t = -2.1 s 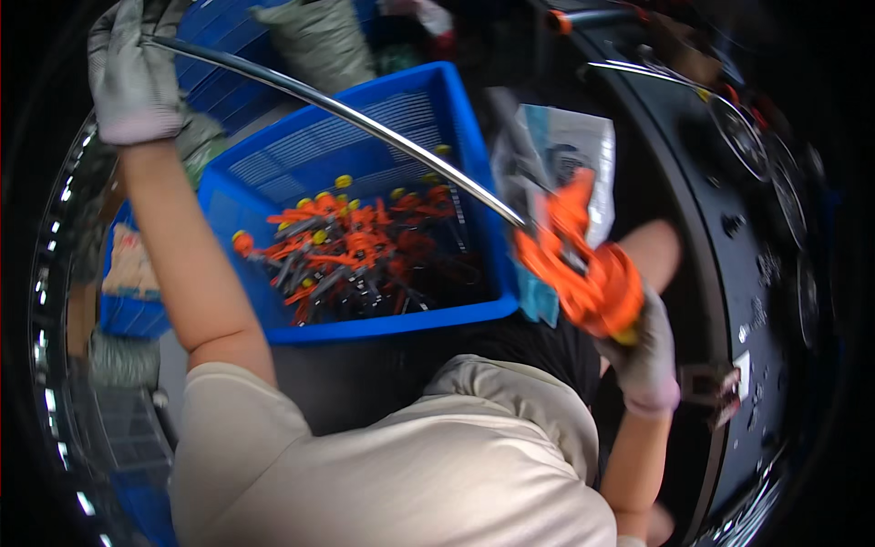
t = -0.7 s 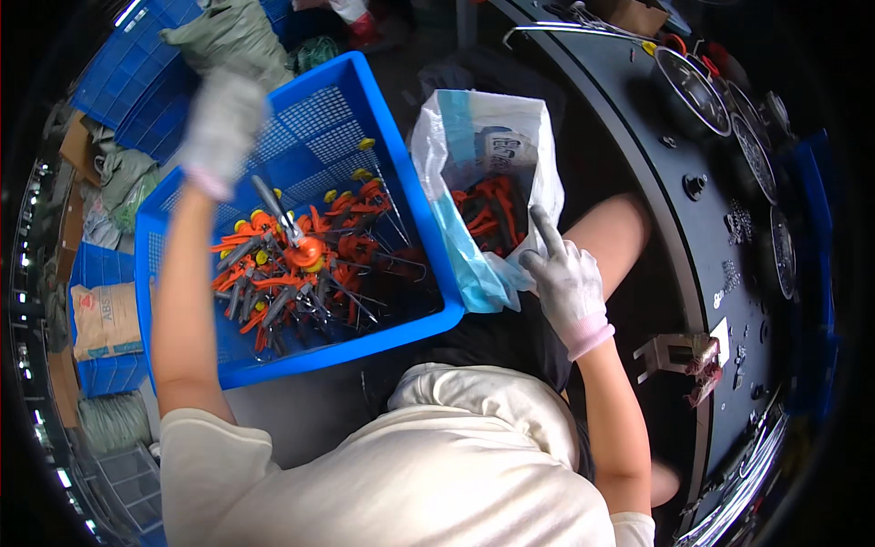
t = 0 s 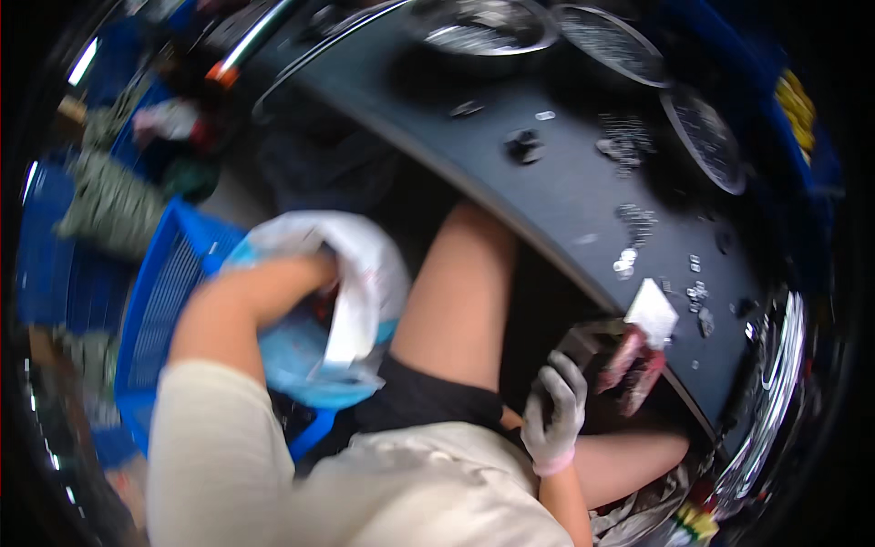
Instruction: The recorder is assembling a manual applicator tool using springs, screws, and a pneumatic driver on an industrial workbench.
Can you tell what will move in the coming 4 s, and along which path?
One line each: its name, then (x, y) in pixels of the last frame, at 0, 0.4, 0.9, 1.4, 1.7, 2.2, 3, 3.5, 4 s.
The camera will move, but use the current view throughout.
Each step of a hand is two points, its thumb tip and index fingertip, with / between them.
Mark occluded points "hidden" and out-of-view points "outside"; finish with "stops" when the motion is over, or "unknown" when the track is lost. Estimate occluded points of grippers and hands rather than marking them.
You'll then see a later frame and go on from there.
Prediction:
orange and gray applicator handle: hidden (310, 269) (492, 379) (731, 467) (754, 466) (758, 398) (737, 349) stops
black flanged socket: (524, 145) (524, 145) (524, 145) (524, 145) (524, 145) (524, 145) (524, 145) (524, 145) (565, 97)
tangled bunch of steel springs: hidden hidden hidden hidden hidden (587, 46) outside (541, 64) (532, 131)
left hand: (331, 300)/(331, 282) (291, 297)/(290, 273) (488, 431)/(498, 367) (593, 133)/(593, 130) (598, 57)/(599, 36) (592, 57)/(594, 30) (620, 3)/(616, 1) (577, 43)/(575, 43) (555, 90)/(556, 95)
right hand: (541, 390)/(543, 374) (516, 405)/(508, 393) (497, 445)/(522, 395) (688, 475)/(713, 441) (724, 475)/(721, 474) (736, 429)/(748, 401) (733, 390)/(758, 363) (508, 211)/(498, 184) (573, 130)/(554, 125)

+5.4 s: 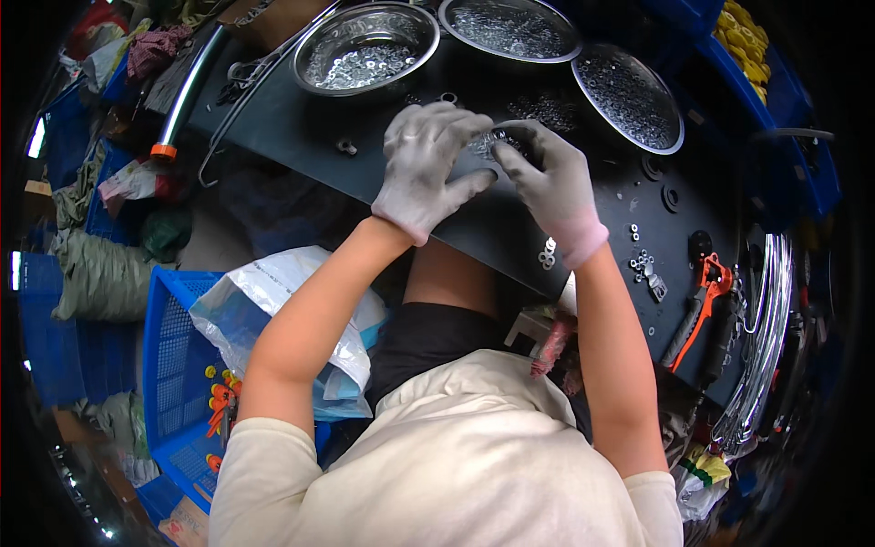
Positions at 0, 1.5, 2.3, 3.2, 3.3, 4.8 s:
tangled bunch of steel springs: (485, 142) (419, 131) stops
left hand: (477, 173)/(480, 120) (489, 167)/(474, 162) (492, 176)/(492, 145) (480, 150)/(486, 137) (480, 152)/(487, 139) (469, 194)/(469, 174)
right hand: (502, 150)/(506, 136) (502, 169)/(515, 155) (520, 161)/(530, 147) (523, 175)/(528, 149) (520, 174)/(525, 148) (531, 191)/(548, 174)

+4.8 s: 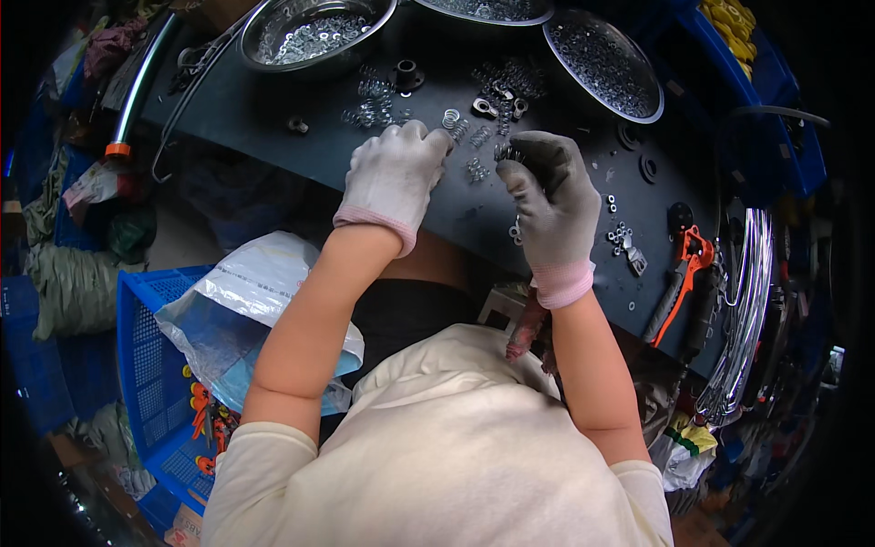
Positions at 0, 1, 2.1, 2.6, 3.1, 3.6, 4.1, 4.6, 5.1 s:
left hand: (433, 167)/(433, 146) (482, 152)/(475, 158) (453, 196)/(453, 172) (458, 183)/(459, 157) (473, 195)/(473, 179) (462, 207)/(464, 192) (480, 183)/(485, 156) (484, 168)/(465, 162) (475, 143)/(470, 138)
right hand: (501, 162)/(520, 142) (487, 188)/(497, 158) (496, 183)/(505, 162) (498, 175)/(510, 164) (524, 162)/(536, 146) (524, 165)/(528, 150) (498, 185)/(498, 167) (505, 170)/(514, 152) (494, 161)/(489, 122)

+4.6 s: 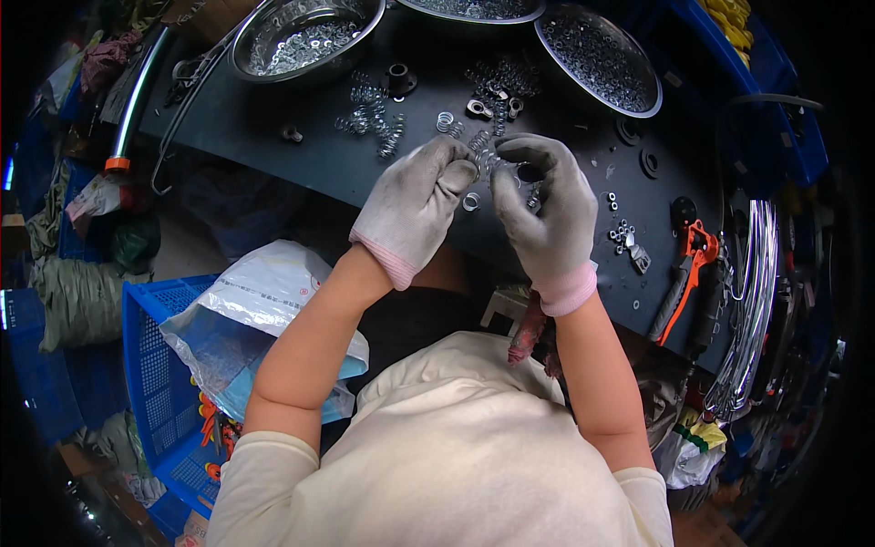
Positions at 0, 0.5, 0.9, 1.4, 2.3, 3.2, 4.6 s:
tangled bunch of steel springs: (369, 112) (369, 112) (369, 112) (369, 112) (369, 112) (362, 108) (355, 78)
left hand: (480, 170)/(461, 165) (470, 146)/(465, 141) (465, 142)/(471, 166) (468, 147)/(452, 202) (449, 169)/(460, 147) (363, 131)/(350, 117) (376, 102)/(385, 97)
right hand: (502, 172)/(510, 153) (490, 164)/(483, 124) (494, 170)/(494, 138) (482, 186)/(482, 160) (489, 171)/(488, 144) (402, 119)/(405, 96) (393, 115)/(403, 100)

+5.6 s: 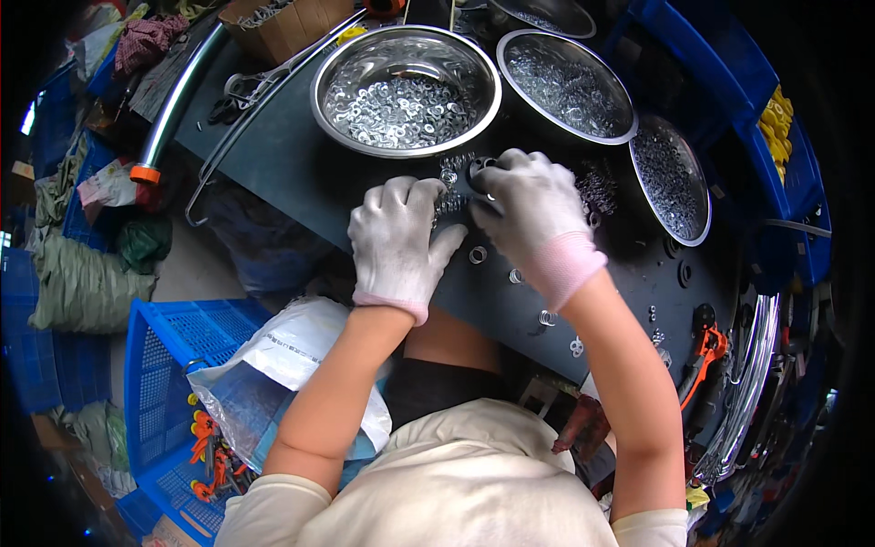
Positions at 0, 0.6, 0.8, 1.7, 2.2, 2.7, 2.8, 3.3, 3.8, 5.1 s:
tangled bunch of steel springs: (453, 189) (466, 172) (465, 223) (548, 327) (567, 328) (560, 335) (580, 333) (578, 324) (553, 328) (531, 351)
left hand: (445, 225)/(437, 194) (424, 212)/(412, 186) (490, 254)/(454, 196) (472, 226)/(471, 202) (520, 314)/(531, 265) (566, 350)/(538, 323) (555, 337)/(532, 317) (471, 271)/(466, 219) (546, 321)/(528, 304) (542, 360)/(519, 344)
right hand: (482, 208)/(489, 195) (492, 193)/(497, 181) (492, 225)/(487, 211) (562, 337)/(563, 315) (580, 328)/(570, 311) (565, 350)/(581, 331) (578, 346)/(602, 322) (580, 333)/(599, 303) (558, 349)/(584, 326) (532, 363)/(548, 348)

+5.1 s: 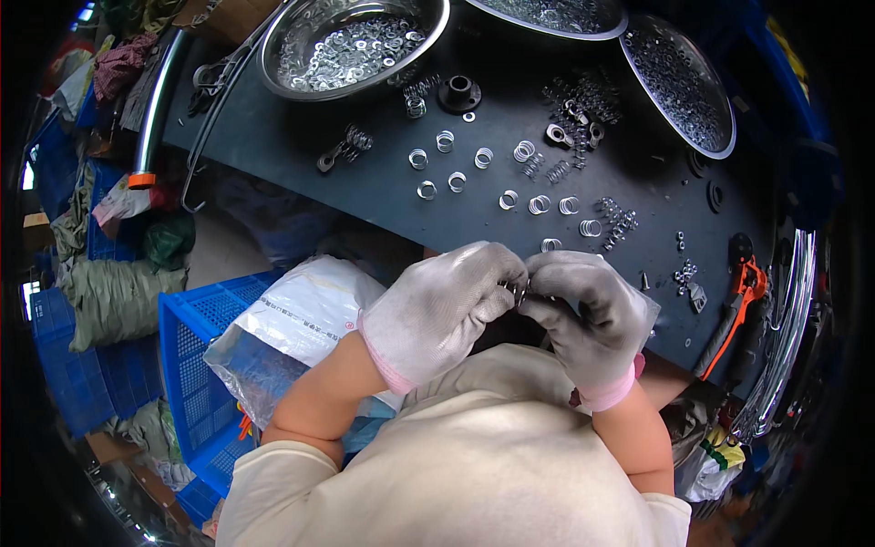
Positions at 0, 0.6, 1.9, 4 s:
left hand: (532, 300)/(511, 281) (397, 213)/(392, 185) (375, 137)/(336, 141) (381, 172)/(372, 164)
right hand: (528, 304)/(544, 285) (504, 261)/(494, 242) (527, 274)/(522, 241) (530, 280)/(523, 256)

